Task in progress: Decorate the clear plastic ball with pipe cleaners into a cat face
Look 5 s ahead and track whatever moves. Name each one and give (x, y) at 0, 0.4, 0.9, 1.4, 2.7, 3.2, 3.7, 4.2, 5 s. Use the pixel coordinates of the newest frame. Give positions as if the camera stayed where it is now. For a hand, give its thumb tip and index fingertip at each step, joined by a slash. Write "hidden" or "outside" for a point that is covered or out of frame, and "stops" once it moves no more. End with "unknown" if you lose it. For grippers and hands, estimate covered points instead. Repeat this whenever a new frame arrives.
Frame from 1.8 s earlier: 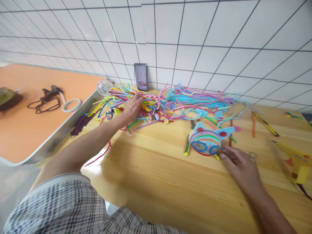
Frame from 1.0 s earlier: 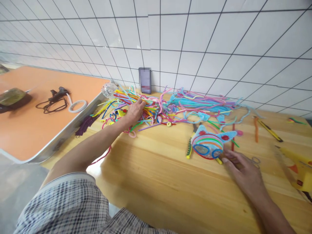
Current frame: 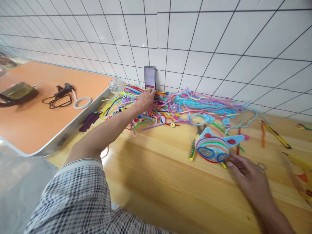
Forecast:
pair of pale peach pipe cleaners: hidden hidden hidden hidden hidden hidden (156, 95) (155, 94) (164, 96)
left hand: (152, 98)/(154, 93) (151, 102)/(153, 100) (147, 106)/(152, 98) (151, 108)/(154, 106) stops
right hand: (227, 162)/(227, 158) (227, 162)/(227, 158) (250, 163)/(245, 161) (181, 100)/(181, 101) (164, 99)/(165, 100) (164, 101)/(164, 102) (163, 96)/(162, 98) (163, 94)/(162, 95) (180, 90)/(181, 95)

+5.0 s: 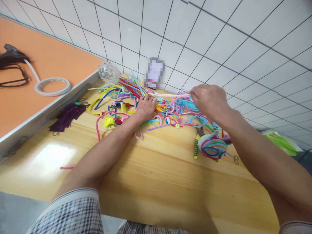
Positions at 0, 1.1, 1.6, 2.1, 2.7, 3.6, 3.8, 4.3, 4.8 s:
pair of pale peach pipe cleaners: (170, 96) (182, 165) stops
light pink pipe cleaner: hidden hidden hidden hidden (155, 95) (165, 78) (182, 100) (189, 168) (189, 168)
right hand: (194, 94)/(190, 97) (176, 94)/(170, 95) (163, 103)/(163, 102) (160, 97)/(159, 101) (155, 97)/(156, 99) (174, 75)/(173, 78) (197, 100)/(192, 103) (185, 126)/(179, 125) (165, 100)/(163, 95)

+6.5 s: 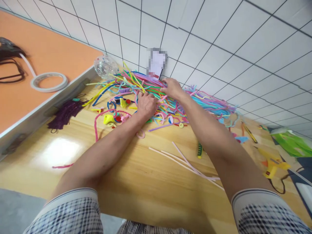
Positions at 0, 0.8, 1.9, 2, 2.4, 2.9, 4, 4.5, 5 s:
left hand: (154, 101)/(155, 104) (152, 99)/(157, 98) (154, 99)/(156, 99) (153, 99)/(155, 98) (156, 102)/(160, 101) (155, 101)/(161, 95) (154, 101)/(159, 100) (153, 99)/(159, 98) (156, 86)/(155, 90)

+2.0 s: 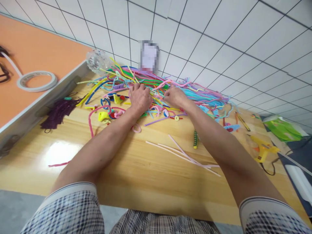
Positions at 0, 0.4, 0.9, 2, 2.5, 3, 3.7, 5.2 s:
left hand: (147, 94)/(150, 93) (151, 97)/(155, 96) (149, 96)/(155, 90) (149, 96)/(154, 95) (148, 94)/(153, 93) (149, 80)/(148, 84) (182, 101)/(178, 101) (167, 151)/(163, 150)
right hand: (166, 98)/(163, 101) (167, 91)/(164, 94) (165, 95)/(164, 100) (170, 94)/(165, 97) (197, 90)/(193, 88) (235, 159)/(228, 161) (227, 155)/(221, 155) (224, 146)/(222, 147)

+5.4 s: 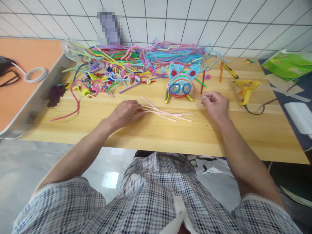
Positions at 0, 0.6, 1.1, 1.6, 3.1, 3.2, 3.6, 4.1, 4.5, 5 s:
pair of pale peach pipe cleaners: (160, 113) (160, 112) (161, 114) (164, 117) (166, 118) (165, 118) stops
light pink pipe cleaner: (165, 112) (167, 113) (167, 113) (169, 116) (171, 117) (170, 117) (167, 115) stops
bundle of multicolored pipe cleaners: (110, 56) (110, 56) (110, 56) (110, 56) (110, 56) (110, 56) (110, 56) (110, 56) (113, 57) (115, 60)
left hand: (142, 112)/(142, 112) (156, 110)/(155, 113) (158, 110)/(155, 115) (161, 115)/(158, 116) (164, 120)/(158, 118) (165, 121)/(159, 115) (135, 74)/(136, 83) (103, 74)/(103, 74) (111, 62)/(109, 56) (117, 71)/(117, 72)
right hand: (201, 97)/(200, 98) (199, 101)/(196, 103) (202, 100)/(200, 103) (204, 97)/(205, 101) (207, 99)/(207, 102) (204, 100)/(207, 101) (203, 97)/(205, 99) (203, 98)/(204, 102) stops

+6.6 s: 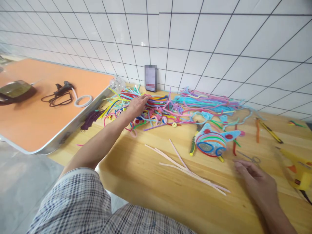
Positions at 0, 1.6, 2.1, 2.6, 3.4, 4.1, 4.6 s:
pair of light pink pipe cleaners: hidden hidden hidden hidden (112, 34) (165, 152) (167, 152)
left hand: (143, 106)/(149, 97) (140, 80)/(136, 77) (133, 85)/(133, 90) (137, 90)/(136, 89) (99, 17)/(102, 22) (144, 135)/(146, 136) (133, 82)/(135, 83)

